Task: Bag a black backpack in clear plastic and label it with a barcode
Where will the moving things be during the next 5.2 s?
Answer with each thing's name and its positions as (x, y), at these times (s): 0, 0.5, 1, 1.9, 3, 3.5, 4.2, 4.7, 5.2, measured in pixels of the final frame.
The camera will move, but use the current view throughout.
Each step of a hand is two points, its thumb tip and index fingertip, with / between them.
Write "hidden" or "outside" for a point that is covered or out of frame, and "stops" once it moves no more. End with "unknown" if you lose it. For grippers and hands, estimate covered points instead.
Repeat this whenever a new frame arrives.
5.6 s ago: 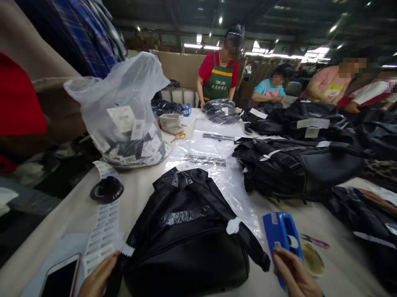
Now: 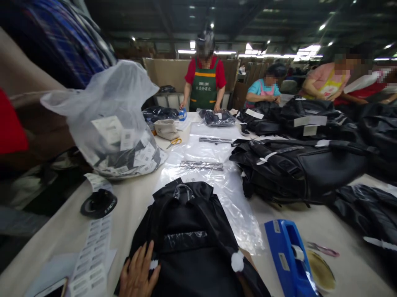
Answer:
black backpack: (188, 247) (181, 249) (182, 240) (184, 226) (181, 238) (182, 223) (177, 212) (176, 207) (175, 211)
left hand: (153, 264)/(152, 243) (152, 270)/(156, 248) (157, 241)/(156, 225) (185, 196)/(181, 186) (189, 192)/(184, 183) (189, 193)/(185, 185) (191, 194)/(185, 185) stops

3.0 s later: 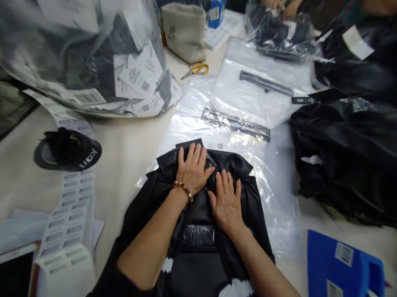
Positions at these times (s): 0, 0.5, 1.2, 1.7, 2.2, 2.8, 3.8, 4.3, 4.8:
black backpack: (195, 235) (197, 211) (190, 193) (189, 186) (188, 189) (191, 196) (198, 208) (199, 210) (197, 212)
black and white hang tags: (203, 145) (203, 145) (193, 144) (201, 131) (206, 136) (222, 139) (199, 201) (212, 202) (198, 202)
left hand: (213, 165)/(205, 148) (212, 167)/(208, 151) (217, 171)/(207, 152) (217, 170)/(206, 151) (218, 172)/(206, 154) (217, 173)/(207, 151) (204, 157)/(204, 144) (203, 160)/(200, 148) (208, 168)/(207, 149)
right hand: (209, 189)/(215, 173) (213, 172)/(216, 160) (210, 144)/(201, 137) (211, 129)/(198, 123) (216, 137)/(204, 137) (227, 133)/(231, 136) (203, 188)/(206, 185) (215, 188)/(214, 185) (210, 189)/(206, 180)

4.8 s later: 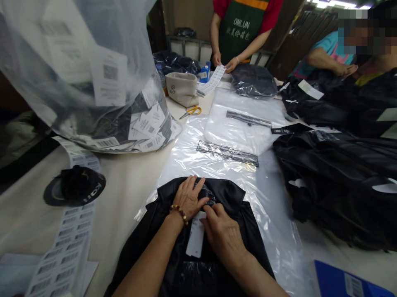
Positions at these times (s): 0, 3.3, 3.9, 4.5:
black backpack: (195, 247) (213, 215) (207, 223) (209, 221)
left hand: (206, 198)/(204, 179) (229, 212)/(219, 217) (220, 191)/(215, 195) (238, 226)/(226, 228)
right hand: (207, 220)/(204, 211) (227, 175)/(220, 182) (236, 181)/(230, 192) (230, 182)/(224, 187)

